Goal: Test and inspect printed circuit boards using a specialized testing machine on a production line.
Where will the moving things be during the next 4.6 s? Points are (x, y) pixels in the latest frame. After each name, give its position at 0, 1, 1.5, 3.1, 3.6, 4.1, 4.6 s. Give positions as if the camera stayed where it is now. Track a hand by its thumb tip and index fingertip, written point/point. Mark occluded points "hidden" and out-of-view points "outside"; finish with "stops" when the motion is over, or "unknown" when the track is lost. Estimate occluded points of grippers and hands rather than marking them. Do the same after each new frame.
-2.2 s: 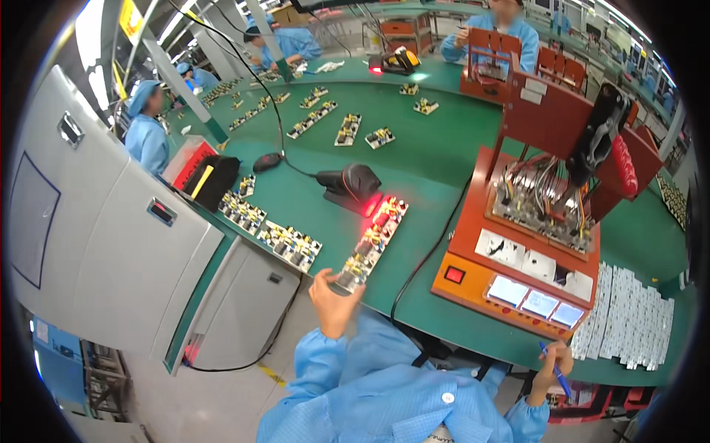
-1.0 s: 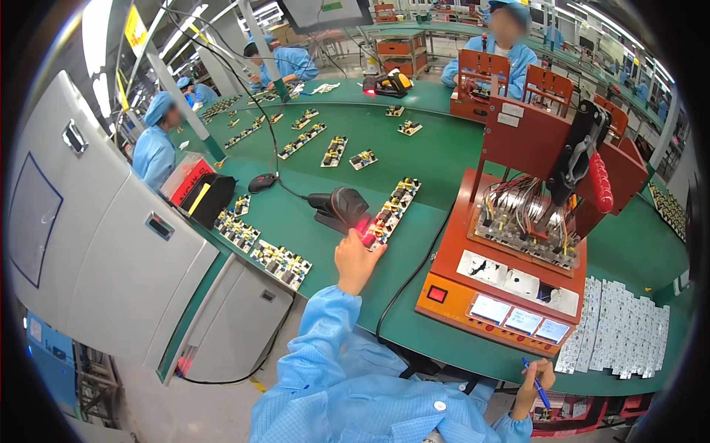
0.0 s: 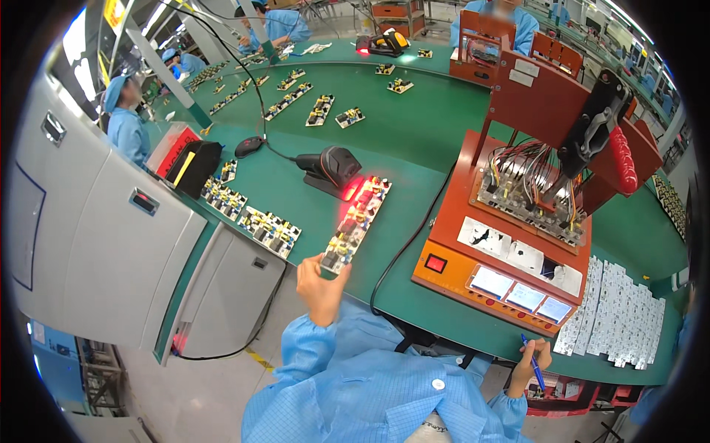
long three-section circuit board: (356, 225) (357, 222) (361, 221) (404, 195) stops
left hand: (348, 267)/(323, 261) (347, 265)/(323, 267) (350, 266)/(326, 266) outside outside outside outside
right hand: (533, 340)/(531, 352) (534, 338)/(531, 350) (534, 337)/(531, 350) (440, 236)/(433, 235) (417, 179)/(413, 188) (421, 173)/(418, 185) (426, 221)/(420, 229)

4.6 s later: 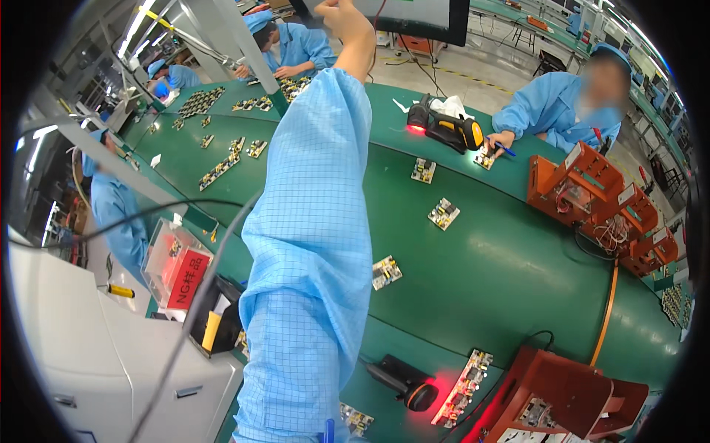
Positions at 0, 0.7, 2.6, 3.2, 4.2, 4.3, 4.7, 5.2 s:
long three-section circuit board: (464, 388) (464, 388) (418, 412) (433, 383) (455, 361) (478, 350) (489, 309) (489, 309)
left hand: outside (437, 437)/(428, 422) (401, 430)/(380, 430) (417, 403)/(394, 401) (438, 379)/(427, 385) (457, 367)/(446, 374) (486, 391)/(486, 385) (475, 437)/(475, 436)

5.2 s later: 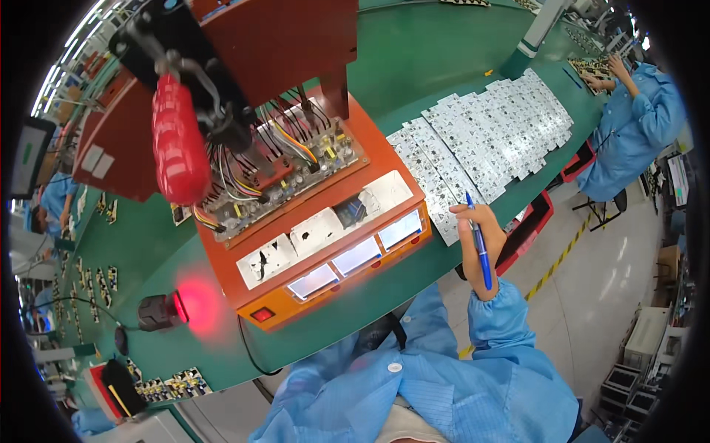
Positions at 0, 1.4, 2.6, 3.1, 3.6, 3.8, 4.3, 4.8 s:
blue pen: (480, 244) hidden (501, 259) (486, 280) (441, 214) (402, 154) (374, 154) (429, 260)
small single circuit board: hidden (221, 230) (156, 370) (136, 362) (133, 373) stops
two-section circuit board: hidden (289, 173) (289, 173) (289, 173) (289, 173) (289, 173) (300, 158) (321, 249)
left hand: (371, 296)/(375, 295) (334, 369)/(331, 351) (164, 378)/(157, 378) (145, 363)/(143, 372) (153, 351)/(146, 344) (257, 283)/(242, 263) (265, 200)/(247, 180) (301, 309)/(267, 272)

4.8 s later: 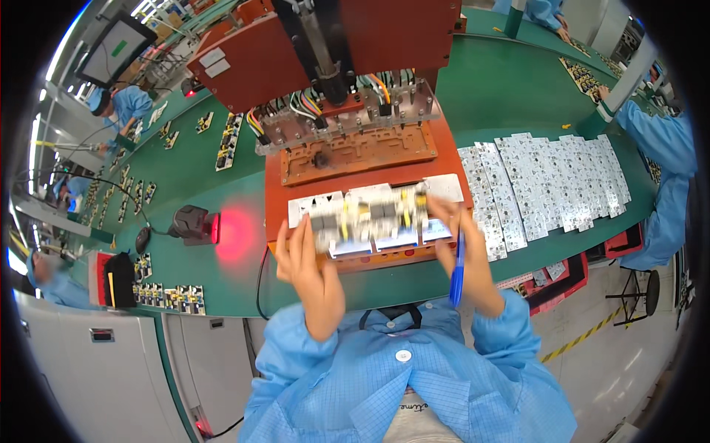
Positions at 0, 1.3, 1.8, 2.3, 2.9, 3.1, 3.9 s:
blue pen: (458, 266) (541, 216) (624, 271) (446, 213) (446, 195) (433, 175) (423, 77)
two-section circuit board: (368, 215) (388, 286) (377, 287) stops
long three-section circuit board: (479, 202) (502, 191) (489, 241) (374, 203) (357, 157) (359, 143) (367, 149)
left hand: (327, 264)/(313, 217) (361, 299)/(357, 272) (388, 268)/(391, 245) (326, 236)/(319, 193) (292, 207)/(279, 192) (298, 189)/(287, 175) (286, 290)/(274, 283)
right hand: (443, 244)/(455, 238) (521, 214)/(550, 208) (582, 279)/(598, 264) (435, 199)/(456, 199) (450, 185)/(452, 171) (439, 170)/(444, 156) outside

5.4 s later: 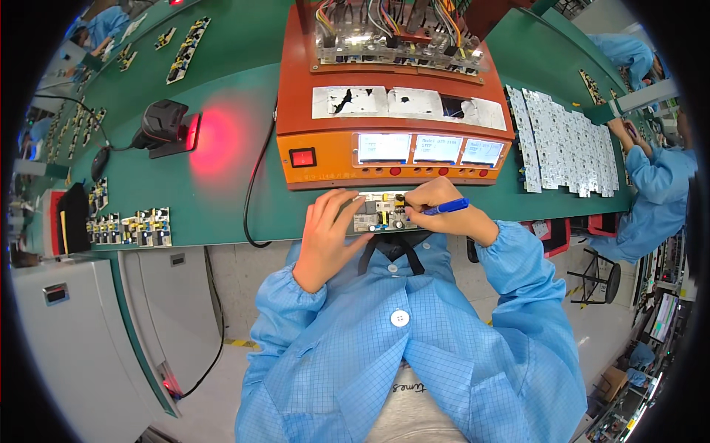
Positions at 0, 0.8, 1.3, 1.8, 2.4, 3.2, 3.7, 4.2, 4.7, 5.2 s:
blue pen: (446, 207) (516, 220) (508, 226) (502, 226) (503, 229) (510, 172) (504, 172) stops
two-section circuit board: (386, 212) (209, 156) (217, 152) (216, 119) (237, 62) (261, 31) outside stops
left hand: (364, 236)/(362, 199) (212, 200)/(192, 202) (228, 185)/(202, 188) (224, 147)/(201, 153) (224, 83)/(231, 98) unknown
right hand: (409, 213)/(426, 210) (501, 191)/(504, 209) (489, 195)/(495, 212) (488, 197)/(492, 214) (490, 200)/(492, 216) (503, 141)/(495, 139) (498, 142)/(489, 138) stops

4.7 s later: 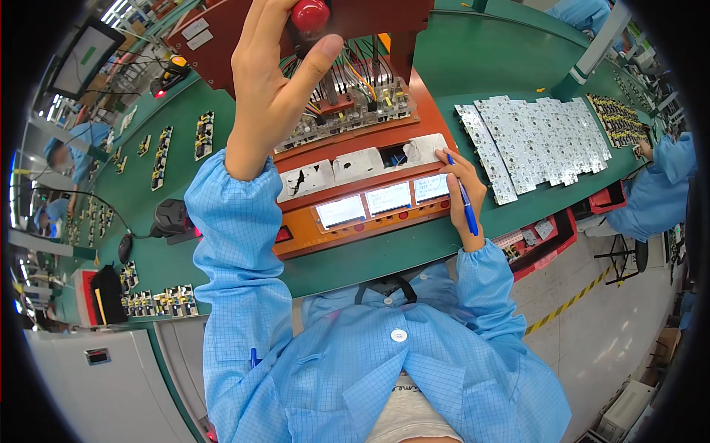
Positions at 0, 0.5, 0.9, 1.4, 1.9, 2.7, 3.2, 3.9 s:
blue pen: (464, 199) (463, 199) (464, 199) (464, 199) (465, 199) (464, 199) (464, 199) (428, 120)
right hand: (450, 173)/(443, 170) (450, 173)/(442, 170) (450, 173)/(443, 170) (449, 173)/(442, 170) (449, 173)/(442, 171) (449, 173)/(442, 170) (452, 170)/(443, 167) (415, 111)/(415, 103)

